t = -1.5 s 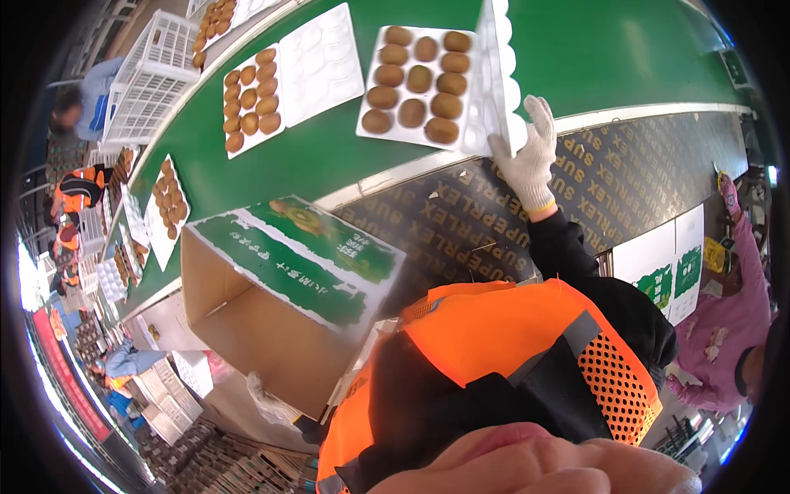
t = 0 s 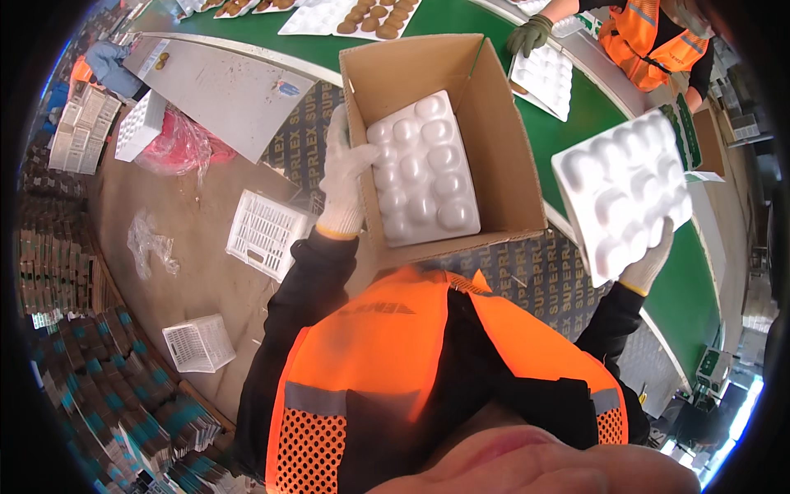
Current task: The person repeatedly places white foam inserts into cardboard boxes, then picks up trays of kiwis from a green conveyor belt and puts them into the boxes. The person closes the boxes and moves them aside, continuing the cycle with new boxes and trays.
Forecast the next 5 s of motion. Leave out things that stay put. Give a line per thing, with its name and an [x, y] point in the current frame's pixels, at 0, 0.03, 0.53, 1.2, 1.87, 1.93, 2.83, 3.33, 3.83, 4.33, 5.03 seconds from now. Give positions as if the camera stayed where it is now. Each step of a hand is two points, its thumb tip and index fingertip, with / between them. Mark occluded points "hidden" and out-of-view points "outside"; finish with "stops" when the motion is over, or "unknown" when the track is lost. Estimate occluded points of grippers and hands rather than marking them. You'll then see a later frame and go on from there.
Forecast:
open green kiwi cardboard box: [438, 148] [442, 149] [469, 147] [479, 140] [393, 140] [384, 139] [320, 131] [301, 150] [289, 157] [301, 132] [351, 108]
white foam kiwi tray with lid: [621, 191] [629, 186] [462, 141] [479, 168] [390, 153] [383, 151] [330, 136] [306, 154] [281, 152] [310, 141] [314, 128]
white foam kiwi tray with lid: [354, 16] [354, 16] [354, 16] [354, 16] [354, 16] [354, 16] [454, 46] [524, 90] [555, 99] [532, 122] [431, 49]
left hand: [371, 150]/[355, 102] [376, 149]/[358, 102] [421, 147]/[378, 106] [435, 148]/[393, 97] [332, 148]/[332, 113] [308, 150]/[318, 115] [228, 177]/[245, 162] [218, 197]/[218, 187] [205, 205]/[211, 195] [222, 175]/[240, 159] [279, 130]/[263, 95]
right hand: [639, 220]/[655, 211] [647, 217]/[663, 207] [479, 98]/[478, 102] [466, 159]/[468, 150] [470, 203]/[466, 187] [450, 196]/[443, 179] [496, 97]/[494, 95] [447, 94]/[448, 86] [556, 90]/[574, 94] [558, 132]/[553, 133] [484, 8]/[466, 15]

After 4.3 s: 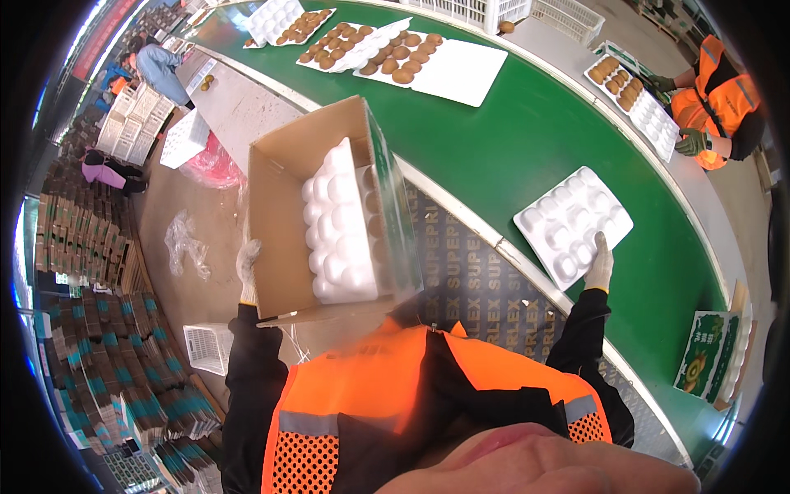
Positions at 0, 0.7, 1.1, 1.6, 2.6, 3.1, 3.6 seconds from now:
open green kiwi cardboard box: [331, 212] [383, 197] [407, 198] [400, 202] [615, 215] [655, 226] [655, 226]
white foam kiwi tray with lid: [573, 226] [480, 155] [381, 212] [366, 221] [650, 210] [692, 215] [692, 215]
left hand: [247, 246]/[267, 232] [298, 232]/[287, 183] [300, 231]/[291, 188] [331, 235]/[354, 226] [592, 260]/[576, 243] [612, 375]/[611, 371] [536, 443]/[548, 418]
right hand: [599, 236]/[593, 235] [531, 147]/[510, 137] [356, 182]/[377, 190] [372, 241]/[379, 231] [646, 314]/[659, 308] [474, 444]/[489, 454] [463, 490]/outside

